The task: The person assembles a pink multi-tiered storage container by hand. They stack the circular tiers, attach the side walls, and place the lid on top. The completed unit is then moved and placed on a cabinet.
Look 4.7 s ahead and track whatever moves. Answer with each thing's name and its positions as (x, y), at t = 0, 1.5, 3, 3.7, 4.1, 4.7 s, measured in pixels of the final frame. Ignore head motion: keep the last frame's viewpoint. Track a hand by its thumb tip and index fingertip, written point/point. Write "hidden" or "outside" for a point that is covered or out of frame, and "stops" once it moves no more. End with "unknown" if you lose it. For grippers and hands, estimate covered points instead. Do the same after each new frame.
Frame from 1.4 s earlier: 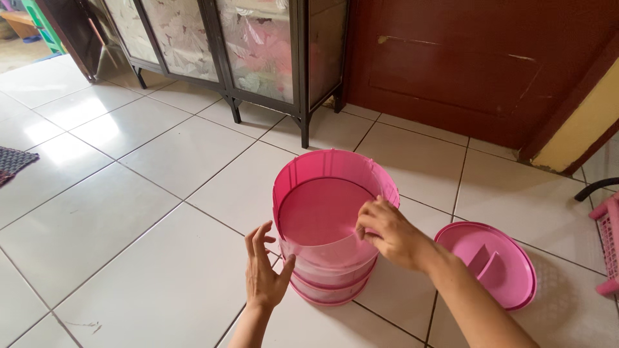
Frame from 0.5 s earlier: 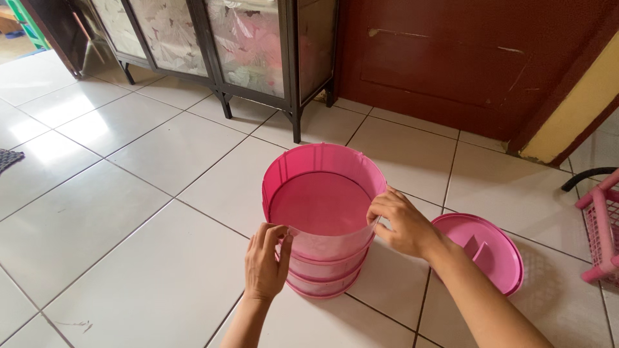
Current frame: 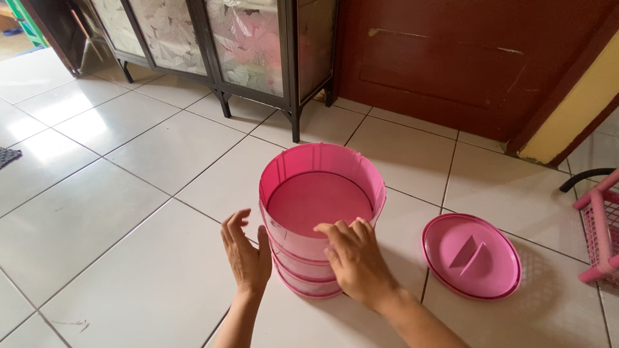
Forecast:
round pink lid with handle: (471, 256) (469, 266) (336, 156) (336, 166) (339, 176) (357, 189)
left hand: (262, 226)/(248, 209) (302, 184)/(289, 159) (272, 154)/(272, 142) (277, 169)/(271, 158) (277, 172)/(274, 165) (275, 156)/(294, 177)
right hand: (325, 250)/(319, 234) (472, 274)/(485, 260) (361, 219)/(354, 180) (382, 170)/(397, 148) (376, 174)/(398, 155) (415, 176)/(412, 141)

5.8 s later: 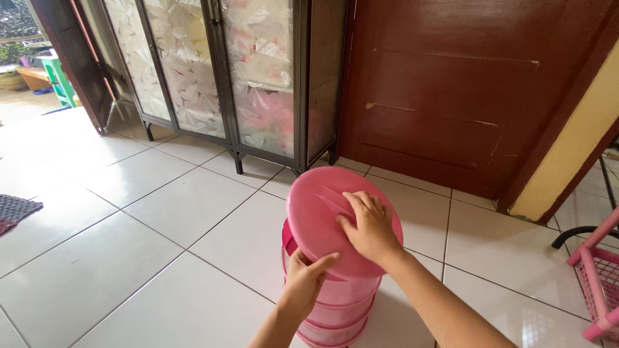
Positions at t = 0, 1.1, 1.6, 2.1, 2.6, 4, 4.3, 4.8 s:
round pink lid with handle: (342, 221) (339, 234) (337, 239) (338, 244) (339, 248) (330, 250) stops
left hand: (334, 254)/(333, 242) (270, 231)/(281, 221) (278, 230)/(281, 221) (281, 235)/(283, 222) (281, 235)/(283, 222) (310, 215)/(299, 208) (303, 219)/(293, 209) (292, 225)/(281, 224)
right hand: (338, 219)/(343, 195) (331, 231)/(321, 215) (324, 237)/(319, 219) (332, 244)/(332, 223) (335, 249)/(338, 228) (379, 227)/(374, 218) (377, 225)/(373, 216) (374, 230)/(371, 217)

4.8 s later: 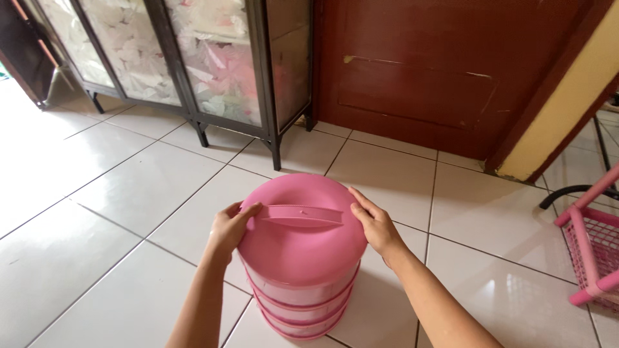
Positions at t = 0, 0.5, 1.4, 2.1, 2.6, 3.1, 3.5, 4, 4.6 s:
pink multi-tiered storage container: (303, 271) (303, 271) (303, 271) (303, 271) (309, 245) (319, 196) (302, 149) outside outside
round pink lid with handle: (303, 227) (302, 221) (303, 223) (306, 216) (311, 195) (321, 106) outside outside hidden
left hand: (259, 204)/(250, 203) (257, 205)/(243, 195) (255, 208)/(245, 202) (235, 214)/(240, 204) (237, 221)/(242, 212) (245, 249)/(276, 242) (204, 218)/(247, 200) (24, 104)/(111, 92) outside
right hand: (352, 204)/(349, 189) (351, 200)/(350, 189) (358, 196)/(350, 190) (298, 219)/(295, 196) (307, 196)/(300, 178) (318, 99)/(309, 80) outside unknown

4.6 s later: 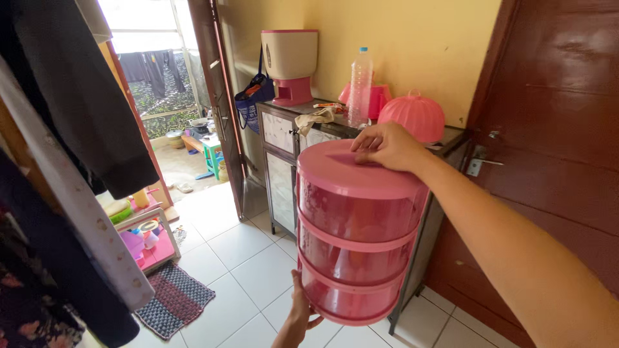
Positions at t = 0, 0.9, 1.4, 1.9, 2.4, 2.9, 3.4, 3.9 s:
pink multi-tiered storage container: (357, 239) (324, 123) (325, 97) (331, 92) (334, 95) (338, 99) (337, 100) (345, 107)
round pink lid with handle: (363, 165) (323, 71) (325, 50) (332, 47) (332, 49) (336, 57) (335, 61) (344, 65)
left hand: (293, 274)/(311, 281) (291, 167)/(308, 185) (291, 138)/(305, 155) (301, 133)/(311, 143) (309, 133)/(318, 142) (319, 134)/(325, 141) (322, 135)/(326, 141) (333, 146)/(332, 150)
right hand: (357, 160)/(355, 150) (323, 74)/(323, 67) (327, 51)/(329, 46) (338, 47)/(339, 42) (342, 49)/(342, 44) (348, 56)/(349, 53) (348, 61)/(349, 58) (358, 66)/(359, 64)

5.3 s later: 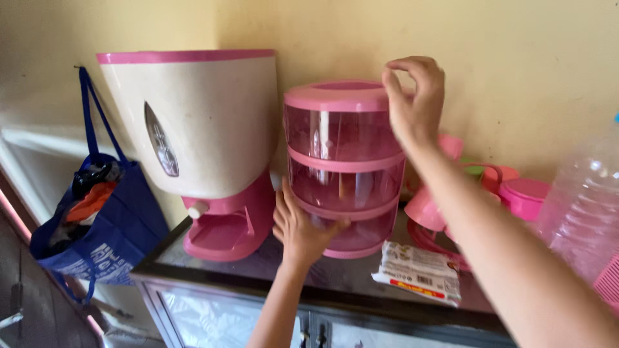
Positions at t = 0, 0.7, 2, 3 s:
pink multi-tiered storage container: (345, 175) (342, 173) (438, 242) (438, 242)
left hand: (350, 224)/(281, 181) (343, 222)/(292, 163) (479, 288)/(456, 255) (542, 250)/(612, 283)
right hand: (384, 79)/(393, 70) (357, 151)/(399, 118) (564, 296)/(572, 271) outside

